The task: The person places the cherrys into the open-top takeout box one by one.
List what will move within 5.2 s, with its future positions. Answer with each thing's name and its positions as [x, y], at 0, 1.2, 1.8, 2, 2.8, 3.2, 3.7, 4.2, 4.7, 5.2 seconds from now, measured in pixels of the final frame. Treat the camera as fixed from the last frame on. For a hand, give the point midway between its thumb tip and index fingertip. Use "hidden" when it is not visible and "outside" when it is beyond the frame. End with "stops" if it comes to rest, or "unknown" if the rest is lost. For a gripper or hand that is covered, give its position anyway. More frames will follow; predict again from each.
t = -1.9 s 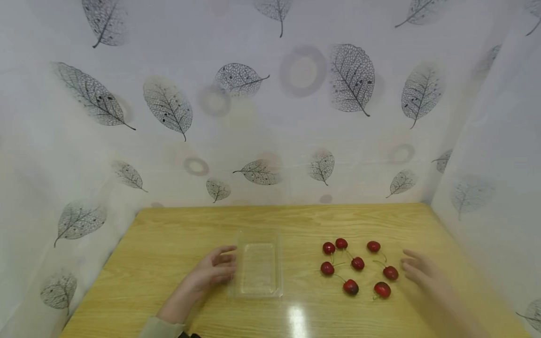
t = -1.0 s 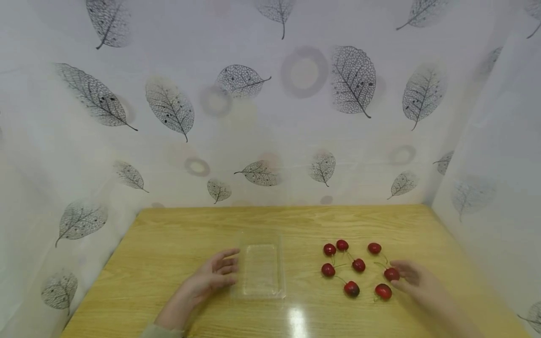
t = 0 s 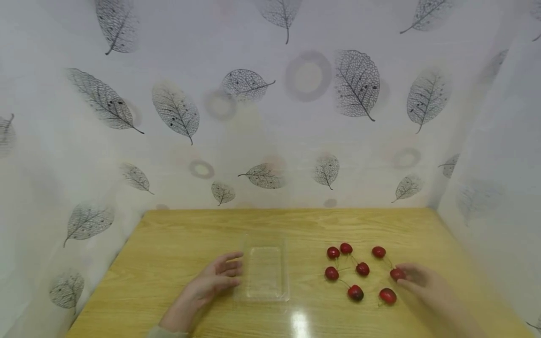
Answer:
red cherry: [397, 274] [362, 253] [343, 251] [337, 251] [309, 251] [293, 254] [274, 262] [265, 269] [262, 280] [262, 285]
right hand: [397, 275] [363, 254] [343, 252] [337, 251] [309, 250] [294, 254] [274, 261] [263, 270] [261, 281] [261, 285]

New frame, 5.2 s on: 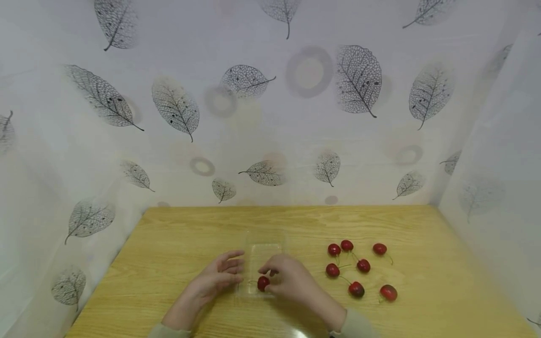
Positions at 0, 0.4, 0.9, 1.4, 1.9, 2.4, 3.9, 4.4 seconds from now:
right hand: [262, 282] [261, 280] [263, 270] [282, 255] [307, 242] [330, 234] [383, 237] [387, 243]

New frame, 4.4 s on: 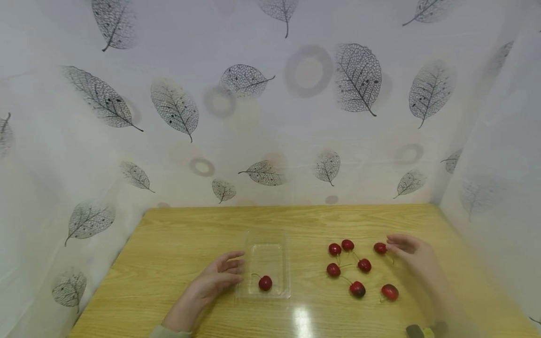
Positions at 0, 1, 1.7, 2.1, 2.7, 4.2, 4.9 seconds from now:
red cherry: [380, 248] [381, 248] [380, 248] [380, 247] [369, 242] [318, 240] [299, 248]
right hand: [388, 243] [382, 247] [381, 248] [381, 247] [370, 242] [318, 240] [300, 248]

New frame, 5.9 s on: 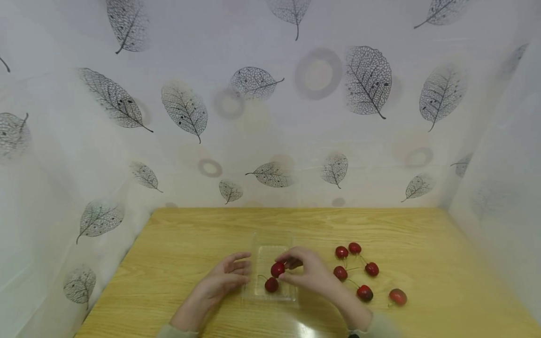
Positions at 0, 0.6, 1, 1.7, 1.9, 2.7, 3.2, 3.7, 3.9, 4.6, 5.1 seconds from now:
red cherry: [277, 269] [265, 277] [261, 280] [259, 286] stops
right hand: [277, 271] [265, 278] [261, 282] [262, 285] [262, 283] [266, 271] [279, 263] [300, 259] [309, 257] [332, 250] [349, 250]

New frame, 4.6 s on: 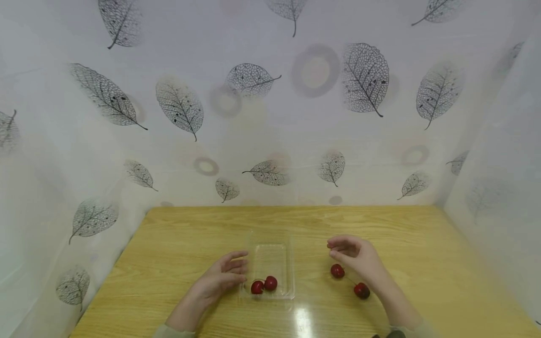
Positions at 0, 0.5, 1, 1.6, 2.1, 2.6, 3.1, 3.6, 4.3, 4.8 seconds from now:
red cherry: [394, 294] [394, 294] [394, 294] [394, 294] [394, 294] [394, 294] [394, 294] [394, 292] [393, 290] [390, 283]
right hand: [329, 249] [346, 248] [365, 250] [379, 262] [388, 269] [392, 278] [393, 285] [392, 292] [391, 291] [389, 285]

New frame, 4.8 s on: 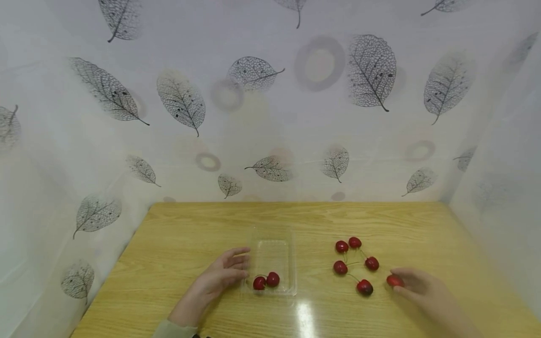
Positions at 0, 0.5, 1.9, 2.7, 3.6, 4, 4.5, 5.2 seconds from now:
red cherry: [394, 281] [384, 271] [341, 251] [307, 242] [275, 250] [270, 257] [267, 265] [266, 268]
right hand: [392, 282] [381, 272] [339, 251] [305, 242] [273, 251] [267, 260] [265, 266] [266, 269]

